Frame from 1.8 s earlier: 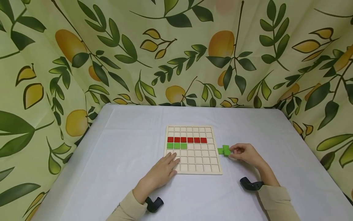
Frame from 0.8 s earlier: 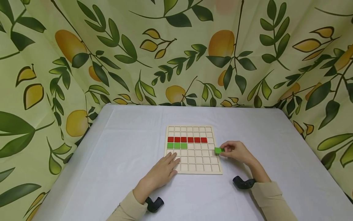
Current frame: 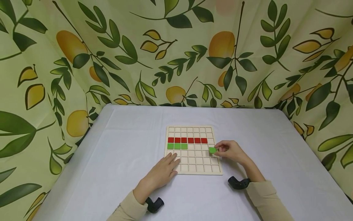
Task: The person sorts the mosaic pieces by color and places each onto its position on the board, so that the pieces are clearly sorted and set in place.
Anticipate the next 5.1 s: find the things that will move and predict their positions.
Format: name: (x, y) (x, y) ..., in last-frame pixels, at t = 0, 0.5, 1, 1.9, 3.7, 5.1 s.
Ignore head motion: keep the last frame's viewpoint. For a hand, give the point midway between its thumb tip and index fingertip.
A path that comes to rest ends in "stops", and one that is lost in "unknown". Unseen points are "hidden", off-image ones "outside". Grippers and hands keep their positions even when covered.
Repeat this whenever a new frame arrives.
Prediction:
green square mosaic tile: (212, 150) (209, 149) (205, 148) (198, 147) (191, 146) (191, 146)
right hand: (217, 153) (214, 152) (210, 150) (202, 150) (195, 148) (195, 148)

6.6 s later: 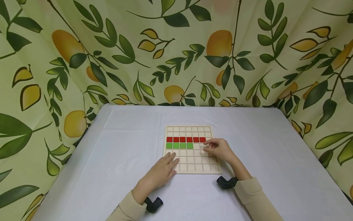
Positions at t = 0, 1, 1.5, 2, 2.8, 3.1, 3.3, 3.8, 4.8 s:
right hand: (206, 149) (222, 148) (227, 148) (230, 148) (231, 149) (231, 149) (231, 148) (230, 147) (223, 146)

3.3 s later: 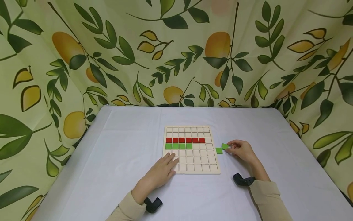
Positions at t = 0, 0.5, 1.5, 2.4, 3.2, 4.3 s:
green square mosaic tile: (225, 146) (224, 145) (218, 144) (208, 144) (201, 145) (196, 145)
right hand: (230, 149) (229, 147) (222, 146) (212, 147) (205, 147) (200, 146)

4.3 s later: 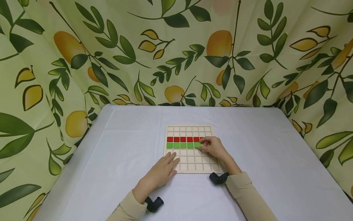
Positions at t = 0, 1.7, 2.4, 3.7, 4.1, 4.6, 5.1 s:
right hand: (201, 146) (202, 147) (209, 148) (222, 149) (224, 150) stops

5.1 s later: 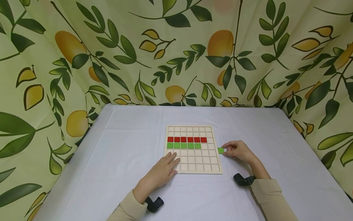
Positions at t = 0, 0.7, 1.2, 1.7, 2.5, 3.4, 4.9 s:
green square mosaic tile: (221, 150) (221, 149) (220, 148) (219, 147) (213, 145) (209, 145) (204, 146)
right hand: (226, 152) (226, 152) (226, 150) (223, 149) (219, 147) (213, 147) (209, 147)

